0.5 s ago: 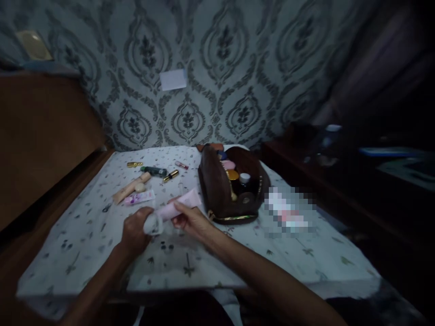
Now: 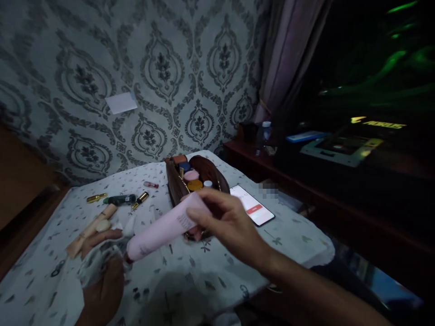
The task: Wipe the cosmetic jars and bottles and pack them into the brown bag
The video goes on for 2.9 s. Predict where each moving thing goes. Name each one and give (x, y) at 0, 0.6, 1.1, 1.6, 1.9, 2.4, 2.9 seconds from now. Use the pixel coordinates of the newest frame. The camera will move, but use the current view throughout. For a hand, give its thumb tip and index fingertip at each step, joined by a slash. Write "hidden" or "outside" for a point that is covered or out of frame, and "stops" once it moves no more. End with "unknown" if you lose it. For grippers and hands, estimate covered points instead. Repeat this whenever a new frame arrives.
pink cosmetic tube: (167, 227) (197, 162) (184, 176) (188, 173) stops
crumpled white wipe: (101, 258) (128, 230) (129, 228) (128, 232) (106, 241) hidden hidden
white and purple tube: (100, 240) (100, 240) (100, 240) (100, 240) (100, 240) (101, 241) (109, 240)
left hand: (111, 249)/(117, 237) (134, 228)/(136, 228) (137, 224)/(138, 226) (135, 225)/(134, 233) (111, 239)/(112, 236) (91, 252)/(96, 235) (95, 253)/(102, 236)
right hand: (187, 211)/(186, 208) (199, 156)/(201, 160) (186, 174)/(187, 177) (185, 195)/(181, 201) (151, 260)/(149, 270) (120, 265)/(120, 271) (132, 264)/(129, 270)

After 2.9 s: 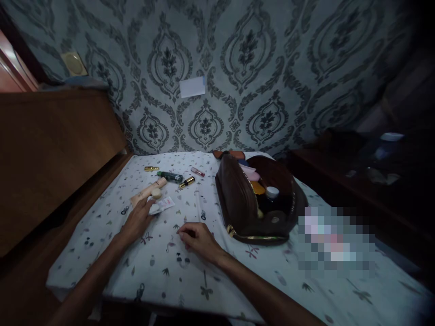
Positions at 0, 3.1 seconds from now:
dark green bottle: (170, 177) (183, 213)
left hand: (151, 212)/(157, 201) (161, 185)/(169, 188)
right hand: (181, 234)/(177, 238) (180, 227)/(181, 227)

